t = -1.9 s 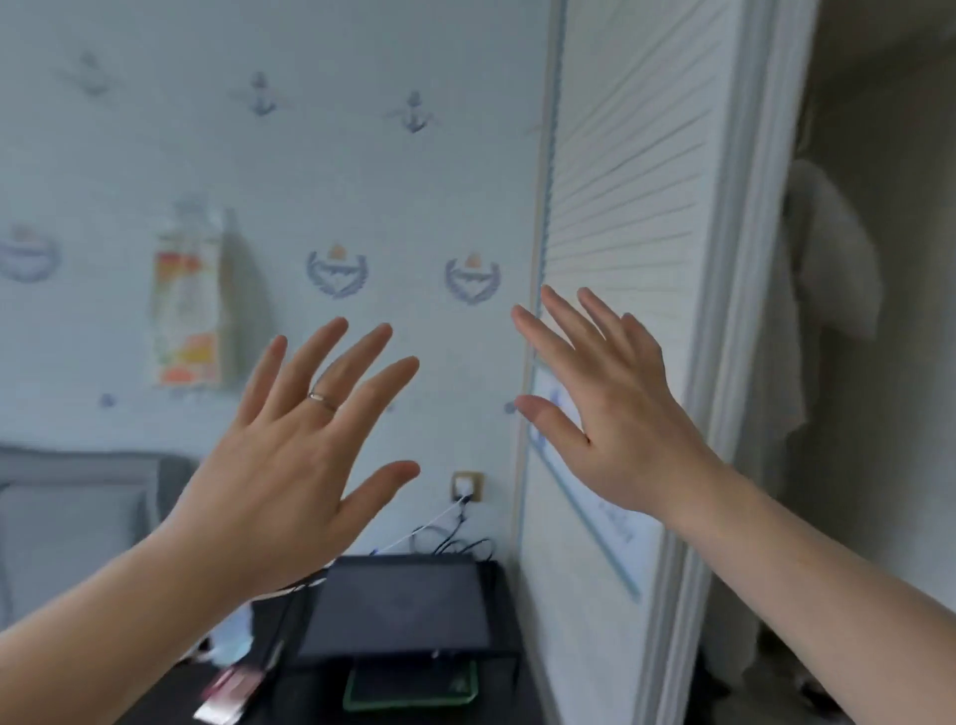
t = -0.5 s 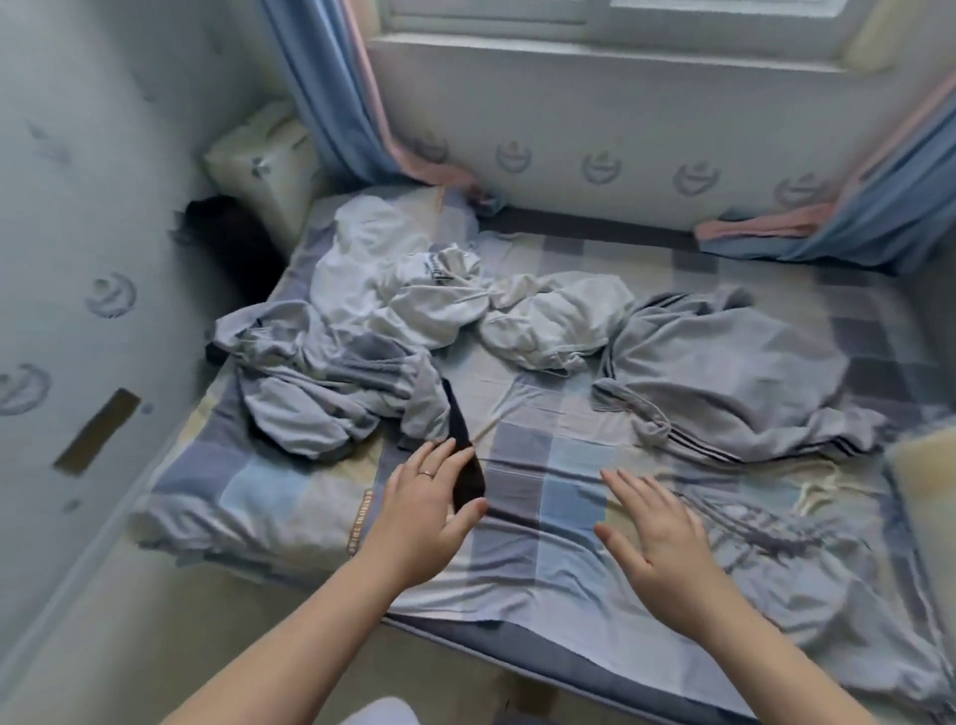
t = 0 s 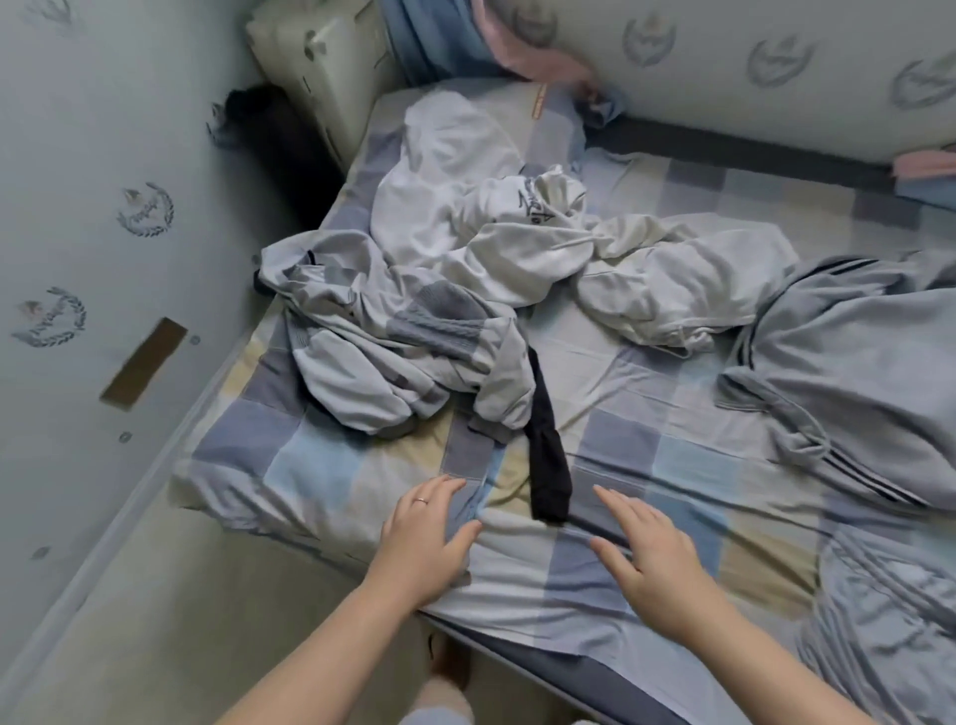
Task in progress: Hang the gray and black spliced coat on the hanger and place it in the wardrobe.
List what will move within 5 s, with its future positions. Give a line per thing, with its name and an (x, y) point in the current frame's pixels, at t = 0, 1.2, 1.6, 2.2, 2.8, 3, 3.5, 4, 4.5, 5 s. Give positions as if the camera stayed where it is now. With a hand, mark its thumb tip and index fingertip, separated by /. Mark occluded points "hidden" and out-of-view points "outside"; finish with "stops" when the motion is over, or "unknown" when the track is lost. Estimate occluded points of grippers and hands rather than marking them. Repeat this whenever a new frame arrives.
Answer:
light gray jacket with dark gray panels: (396, 332) (373, 327) (424, 396) (753, 531) outside outside outside outside outside outside
left hand: (476, 517)/(463, 476) (360, 383)/(371, 389) (373, 351)/(378, 367) (750, 375)/(767, 396) outside (849, 546)/(900, 519) outside outside outside outside
right hand: (589, 532)/(595, 482) (476, 377)/(459, 373) (551, 393)/(535, 393) outside outside outside outside outside outside outside

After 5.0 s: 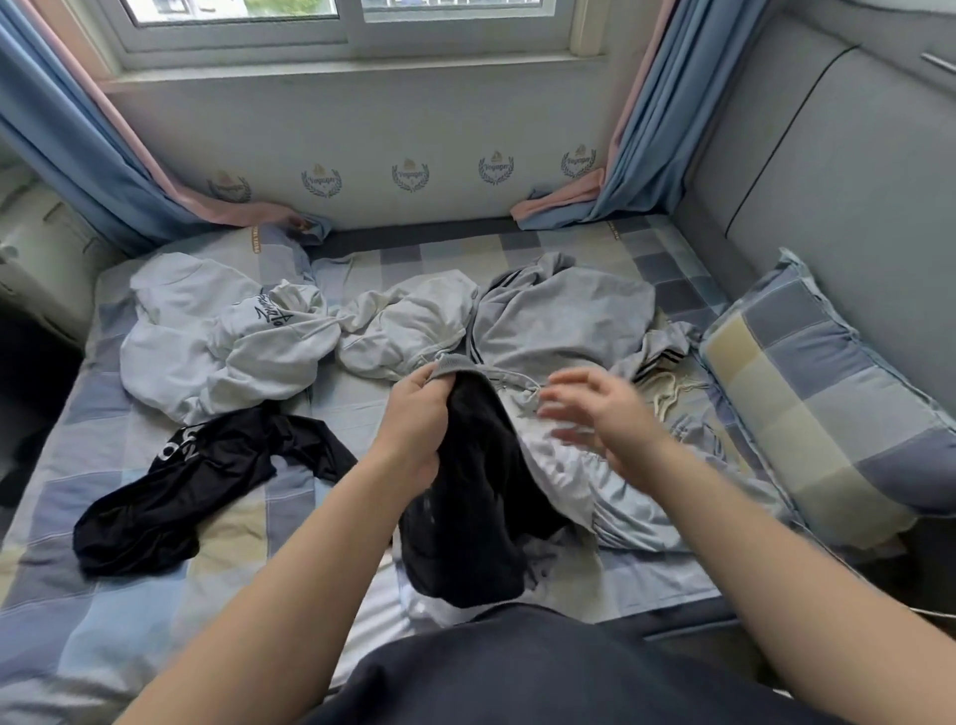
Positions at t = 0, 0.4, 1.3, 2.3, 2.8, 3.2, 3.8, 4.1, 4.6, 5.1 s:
light gray jacket with dark gray panels: (485, 486) (460, 486) (501, 444) (498, 410) (493, 491) (471, 513) (411, 524) (416, 661) hidden hidden
left hand: (458, 374)/(480, 372) (445, 340)/(469, 336) (459, 389)/(474, 395) (522, 453)/(503, 433) (481, 400)/(480, 413) (469, 423)/(476, 425) (369, 442)/(417, 416) (464, 470)/(479, 488) unknown
right hand: (551, 395)/(548, 386) (496, 496)/(505, 511) (519, 439)/(529, 382) (544, 314)/(525, 312) (506, 446)/(522, 388) (488, 455)/(487, 429) (530, 444)/(512, 465) outside/(622, 722) unknown

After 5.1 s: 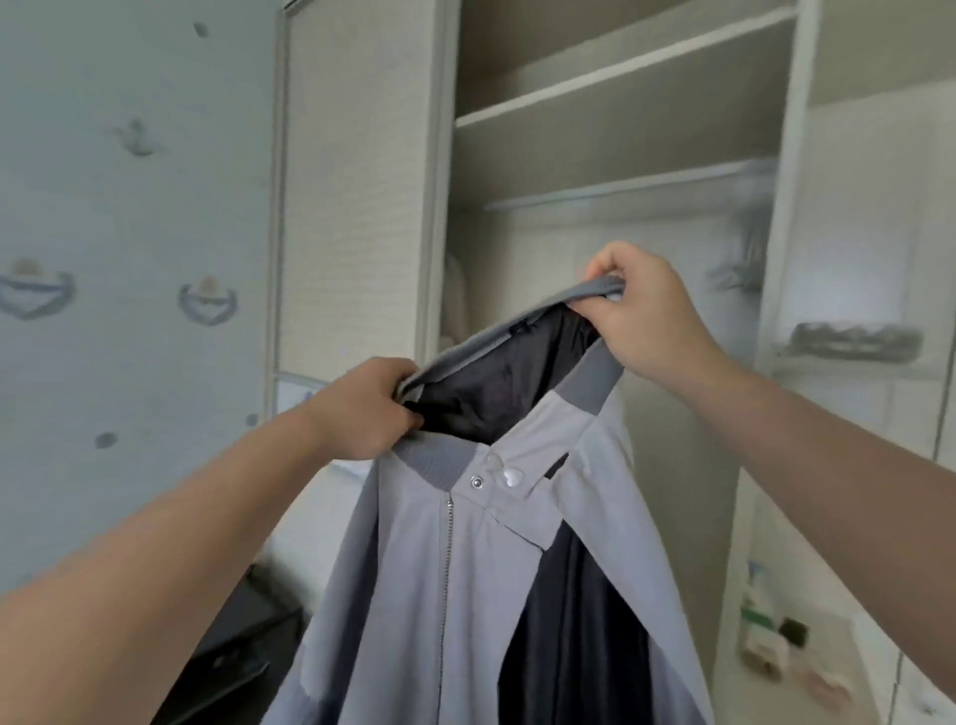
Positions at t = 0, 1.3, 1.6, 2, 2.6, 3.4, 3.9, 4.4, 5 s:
light gray jacket with dark gray panels: (500, 538) (566, 363) (573, 353) (581, 353) (582, 368) (641, 606) outside outside outside
white wire hanger: hidden hidden hidden (725, 228) (674, 237) outside hidden hidden hidden
left hand: (410, 417)/(415, 410) (583, 272)/(590, 275) (584, 257)/(593, 259) (585, 256)/(592, 259) (591, 260)/(594, 264) (655, 391)/(658, 413) (879, 615)/(893, 633) outside outside
right hand: (568, 298)/(585, 296) (700, 229)/(706, 207) (741, 213)/(738, 195) (758, 195)/(759, 182) (728, 237)/(707, 243) outside unknown

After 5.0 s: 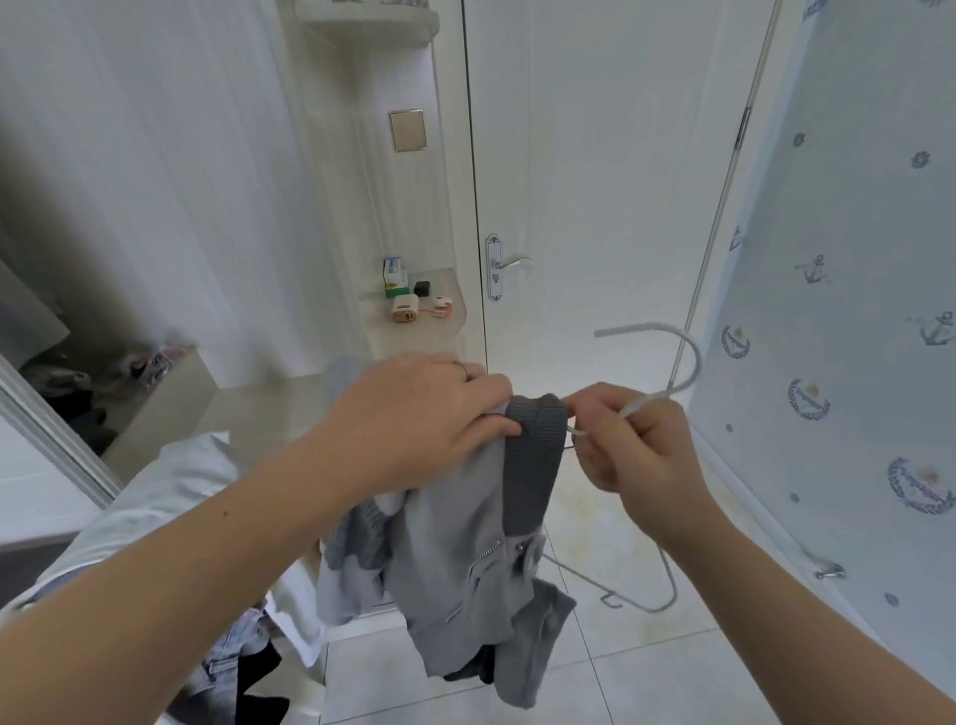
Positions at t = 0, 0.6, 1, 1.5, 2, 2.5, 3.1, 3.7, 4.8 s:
light gray jacket with dark gray panels: (456, 538) (443, 654) (425, 675) (420, 675) (423, 690) (436, 662) (433, 659) (436, 661) (480, 638)
white wire hanger: (590, 478) (453, 473) (427, 514) (416, 553) (384, 572) (382, 522) (402, 534) (423, 547) (422, 509)
left hand: (518, 418)/(479, 419) (432, 478)/(404, 517) (415, 519)/(386, 556) (390, 557)/(389, 588) (368, 595)/(351, 641) (366, 535)/(350, 577) (383, 556)/(372, 590) (407, 566)/(385, 608) (369, 513)/(388, 509)
right hand: (582, 397)/(560, 433) (502, 549)/(488, 511) (461, 659)/(481, 639) (530, 628)/(534, 610) (567, 525)/(561, 520) (526, 523)/(527, 526) (520, 549)/(537, 539) (548, 508)/(558, 526) (519, 497)/(515, 507)

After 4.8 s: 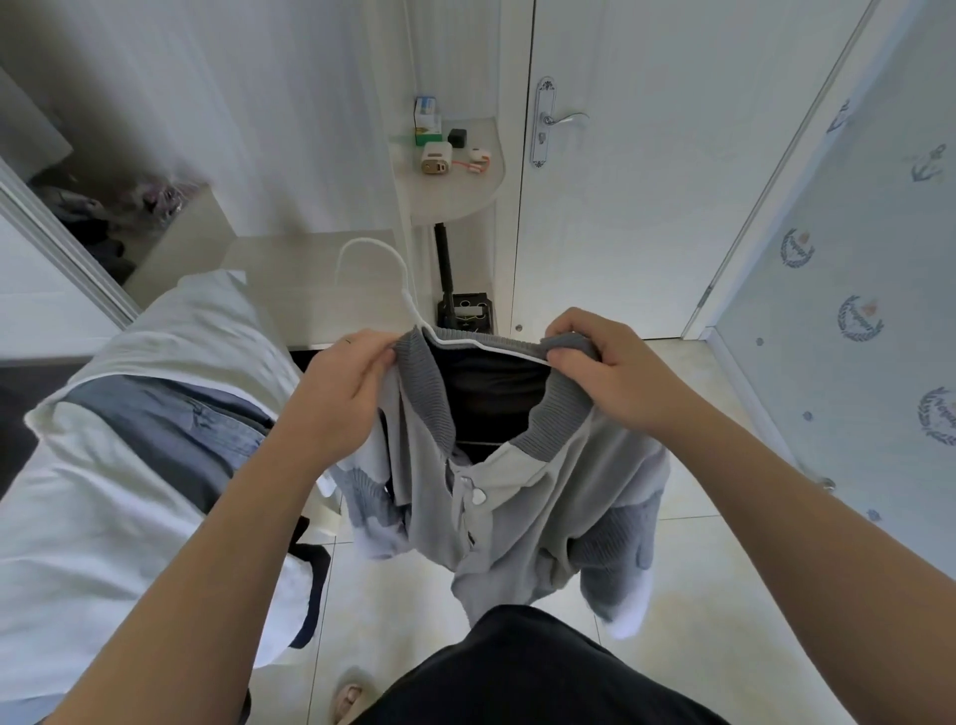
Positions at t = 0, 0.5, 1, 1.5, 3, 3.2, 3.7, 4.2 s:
light gray jacket with dark gray panels: (493, 478) (483, 467) (477, 475) (496, 480) (484, 437) (478, 441) (485, 436) (478, 426)
white wire hanger: (445, 351) (533, 334) (529, 349) (528, 348) (436, 309) (435, 276) (521, 274) (566, 247)
left hand: (388, 348)/(408, 350) (368, 331)/(391, 329) (378, 320)/(394, 351) (472, 361)/(468, 391) (377, 315)/(392, 341) (379, 287)/(371, 319) (362, 318)/(373, 327) (301, 271)/(284, 309)
right hand: (552, 351)/(546, 359) (541, 341)/(541, 362) (514, 341)/(528, 357) (509, 330)/(526, 360) (653, 258)/(627, 274) (613, 275)/(600, 316) (598, 293)/(599, 326) (623, 290)/(620, 323)

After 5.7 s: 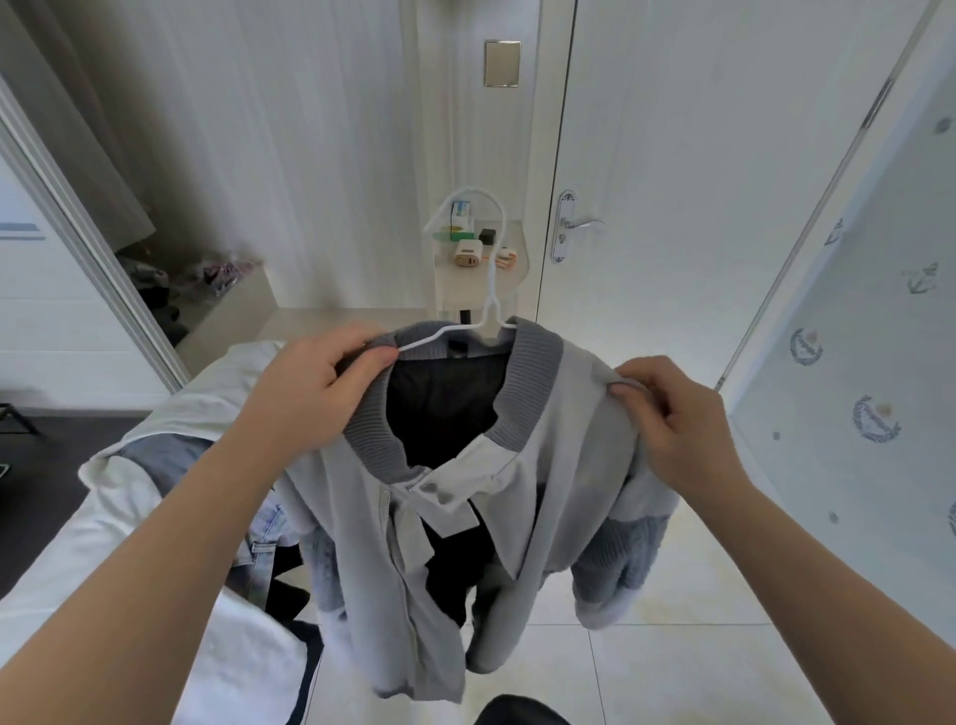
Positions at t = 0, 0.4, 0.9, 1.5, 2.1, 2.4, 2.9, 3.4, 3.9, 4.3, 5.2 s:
light gray jacket with dark gray panels: (471, 493) (486, 489) (478, 461) (417, 234) outside outside outside outside outside outside outside
white wire hanger: (485, 329) (507, 341) (488, 288) (385, 14) outside outside outside outside outside outside outside
left hand: (387, 348)/(396, 366) (402, 348)/(374, 385) (376, 260)/(375, 308) (329, 68)/(345, 78) outside outside outside outside outside outside outside
right hand: (620, 389)/(611, 378) (635, 334)/(632, 354) (603, 353)/(616, 388) (471, 94)/(452, 107) outside outside outside outside outside outside outside

